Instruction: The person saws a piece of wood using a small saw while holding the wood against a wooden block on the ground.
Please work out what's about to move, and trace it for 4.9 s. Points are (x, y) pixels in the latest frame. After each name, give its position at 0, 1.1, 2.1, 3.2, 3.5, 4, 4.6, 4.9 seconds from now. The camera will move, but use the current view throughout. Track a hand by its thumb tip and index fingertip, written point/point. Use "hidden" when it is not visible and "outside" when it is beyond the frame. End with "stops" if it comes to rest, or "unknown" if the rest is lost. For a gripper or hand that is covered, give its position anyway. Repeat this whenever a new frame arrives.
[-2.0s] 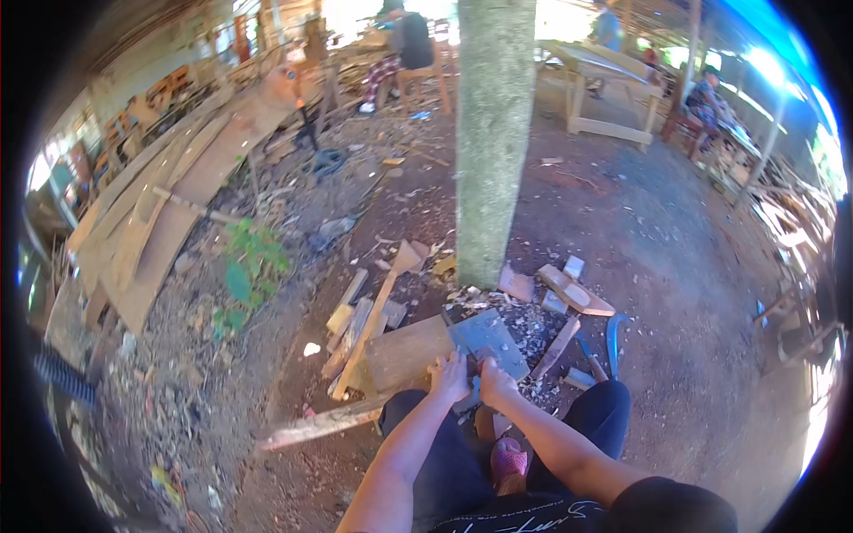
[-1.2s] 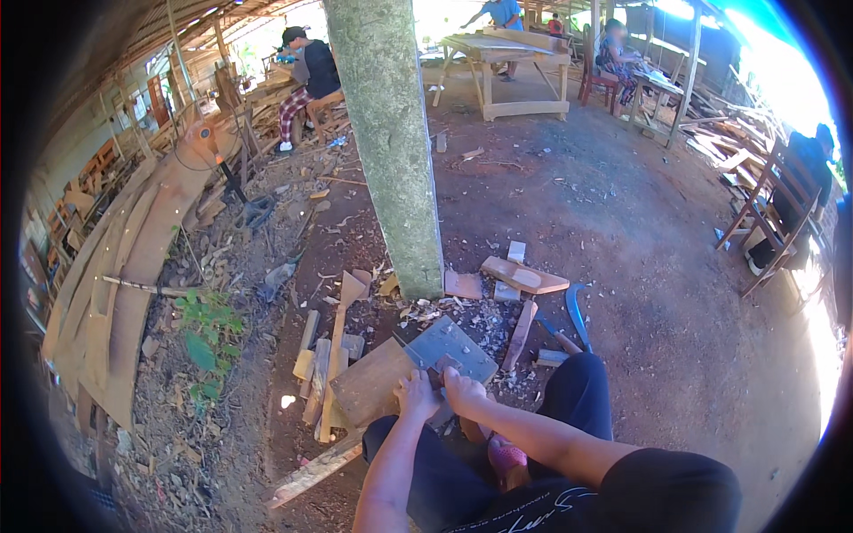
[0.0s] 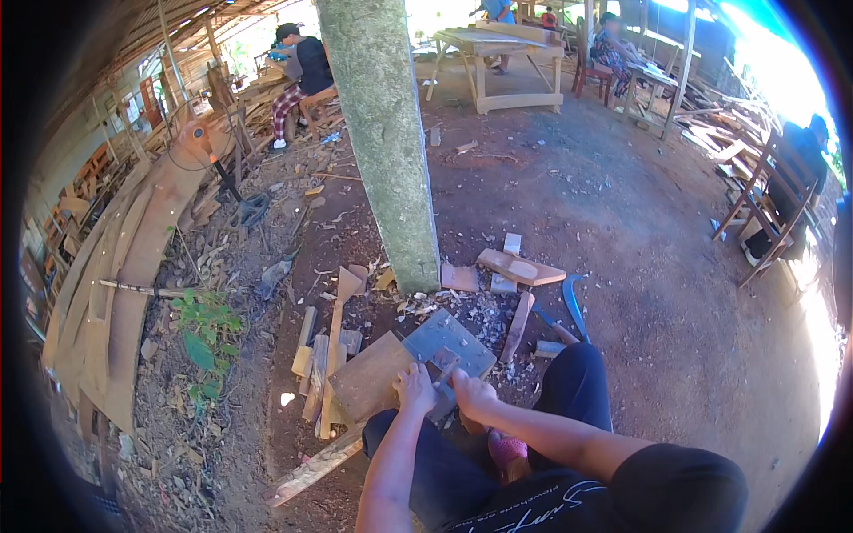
small hand saw: (441, 386) (442, 397) (445, 393) (449, 385) (431, 374) (434, 368) (441, 388) (437, 365)
left hand: (437, 386)/(420, 370) (435, 388)/(419, 372) (436, 383)/(421, 368) (443, 387)/(428, 369) (440, 389)/(422, 368) (429, 379)/(416, 370) (410, 366)/(401, 374) (423, 361)/(414, 367)
right hand: (457, 386)/(463, 380) (459, 395)/(463, 388) (467, 398)/(473, 391) (466, 392)/(470, 385) (442, 387)/(452, 376) (440, 382)/(454, 376) (462, 404)/(466, 398) (450, 382)/(456, 374)

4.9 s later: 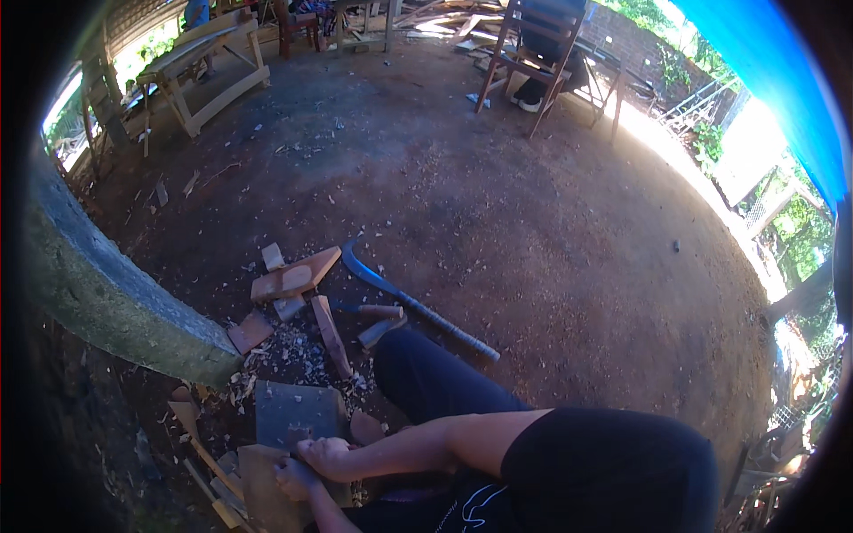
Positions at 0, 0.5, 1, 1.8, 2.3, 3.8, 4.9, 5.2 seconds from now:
small hand saw: (292, 452) (295, 459) (305, 468) (303, 467) (301, 462) (295, 457) (302, 461) (312, 469)
right hand: (316, 456)/(312, 444) (324, 462)/(318, 450) (336, 471)/(329, 460) (329, 470)/(326, 458) (330, 465)/(326, 454) (323, 464)/(317, 453) (329, 464)/(323, 451) (340, 473)/(334, 462)

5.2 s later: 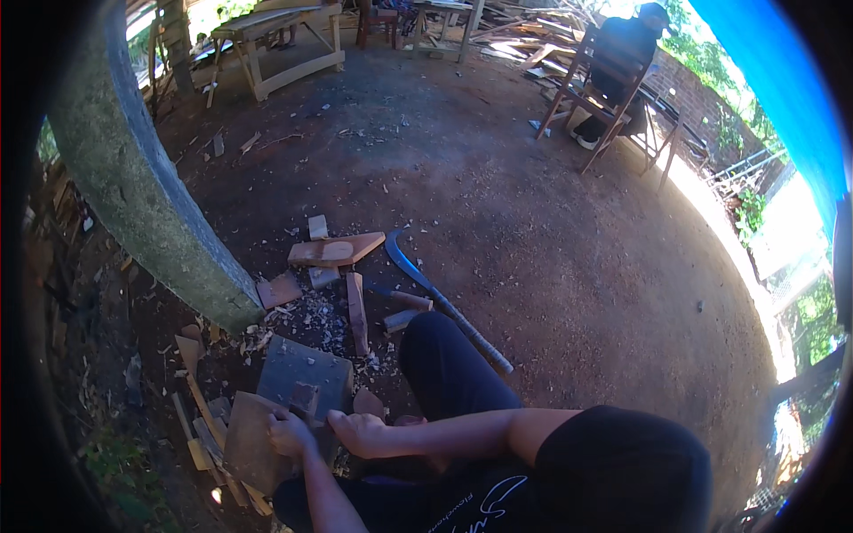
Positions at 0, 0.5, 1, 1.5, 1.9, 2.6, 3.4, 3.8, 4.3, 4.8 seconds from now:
small hand saw: (312, 421) (310, 418) (297, 408) (295, 408) (293, 410) (306, 422) (299, 419) (313, 424) (295, 416) (306, 416)
right hand: (339, 432)/(336, 420) (337, 428)/(336, 417) (321, 421)/(322, 410) (319, 421)/(318, 410) (319, 424)/(320, 414) (332, 428)/(334, 419) (328, 426)/(327, 416) (345, 427)/(345, 418) (325, 421)/(322, 411) (334, 422)/(328, 409)

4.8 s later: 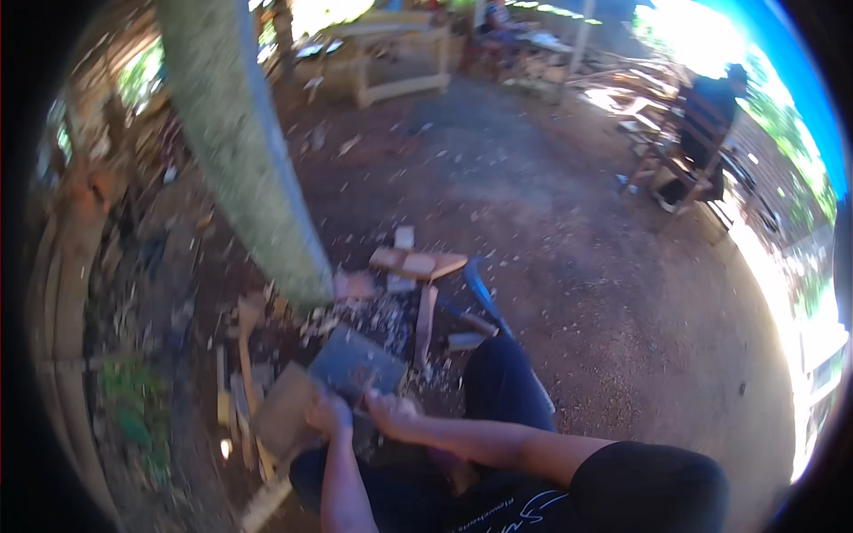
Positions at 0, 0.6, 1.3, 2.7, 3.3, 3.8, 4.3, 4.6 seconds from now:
small hand saw: (352, 396) (352, 382) (365, 371) (352, 371) (367, 378) (368, 395) (352, 384) (359, 398)
right hand: (376, 410)/(376, 397) (375, 404)/(383, 395) (398, 402)/(408, 387) (376, 390)/(381, 378) (395, 405)/(401, 391) (389, 403)/(390, 395) (373, 399)/(376, 391) (382, 406)/(385, 395)

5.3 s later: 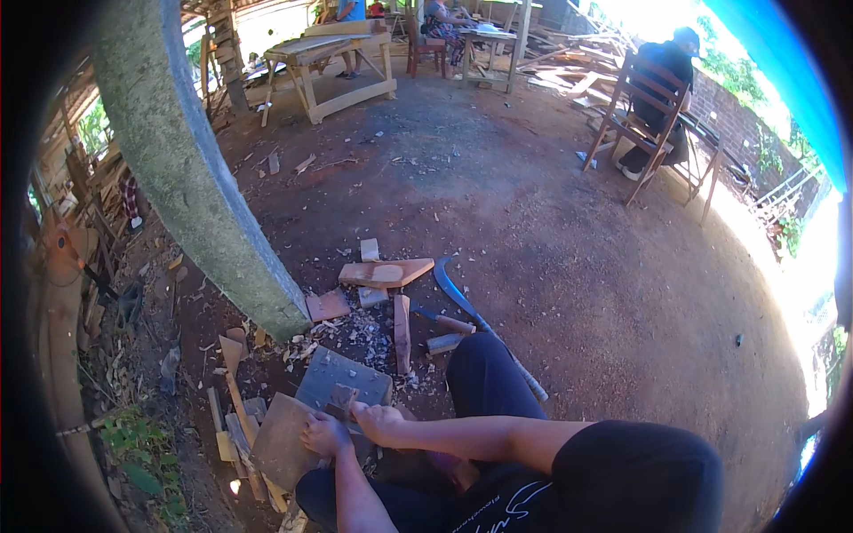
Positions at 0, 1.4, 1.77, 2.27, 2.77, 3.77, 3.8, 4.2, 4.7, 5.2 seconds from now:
small hand saw: (339, 410) (354, 417) (355, 416) (352, 401) (349, 401) (340, 373) (338, 376) (332, 402) (329, 393) (330, 394)
left hand: (315, 416)/(315, 420) (319, 411)/(315, 417) (319, 410)/(316, 415) (322, 405)/(320, 411) (318, 405)/(317, 410) (328, 395)/(321, 398) (328, 397)/(321, 400) (317, 408)/(316, 412) (319, 406)/(317, 412) (323, 402)/(320, 406)
right hand: (364, 422)/(365, 411) (372, 419)/(376, 414) (376, 420)/(376, 412) (383, 417)/(384, 407) (378, 413)/(381, 403) (370, 386)/(364, 370) (369, 391)/(364, 375) (364, 415)/(359, 401) (367, 409)/(366, 400) (366, 405)/(364, 394)

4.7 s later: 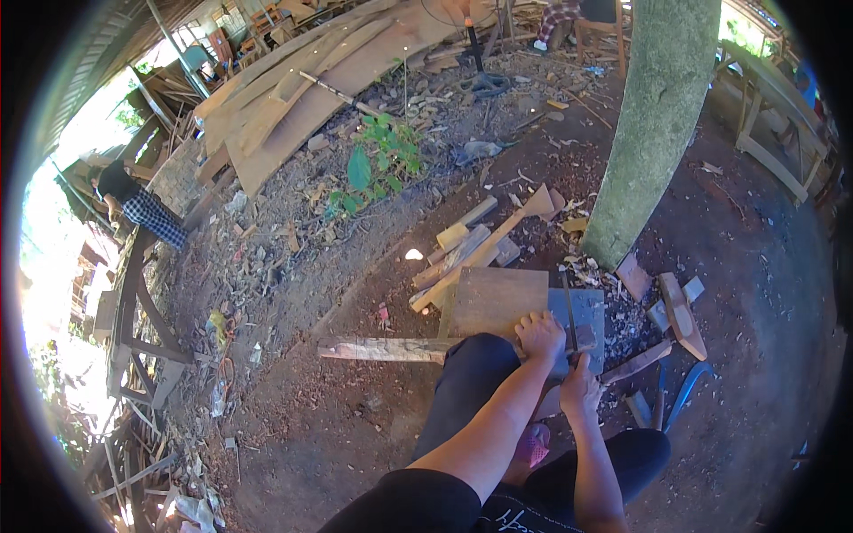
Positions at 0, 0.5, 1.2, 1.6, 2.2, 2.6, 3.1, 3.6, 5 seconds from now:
small hand saw: (573, 326) (573, 327) (577, 340) (575, 344) (573, 340) (570, 340) (567, 344) (566, 344) (558, 361)
right hand: (572, 368)/(581, 364) (575, 366)/(585, 360) (575, 387)/(586, 376) (577, 394)/(586, 382) (572, 368)/(580, 360) (573, 369)/(580, 358) (572, 368)/(580, 361) (568, 371)/(577, 362) (566, 384)/(576, 377)

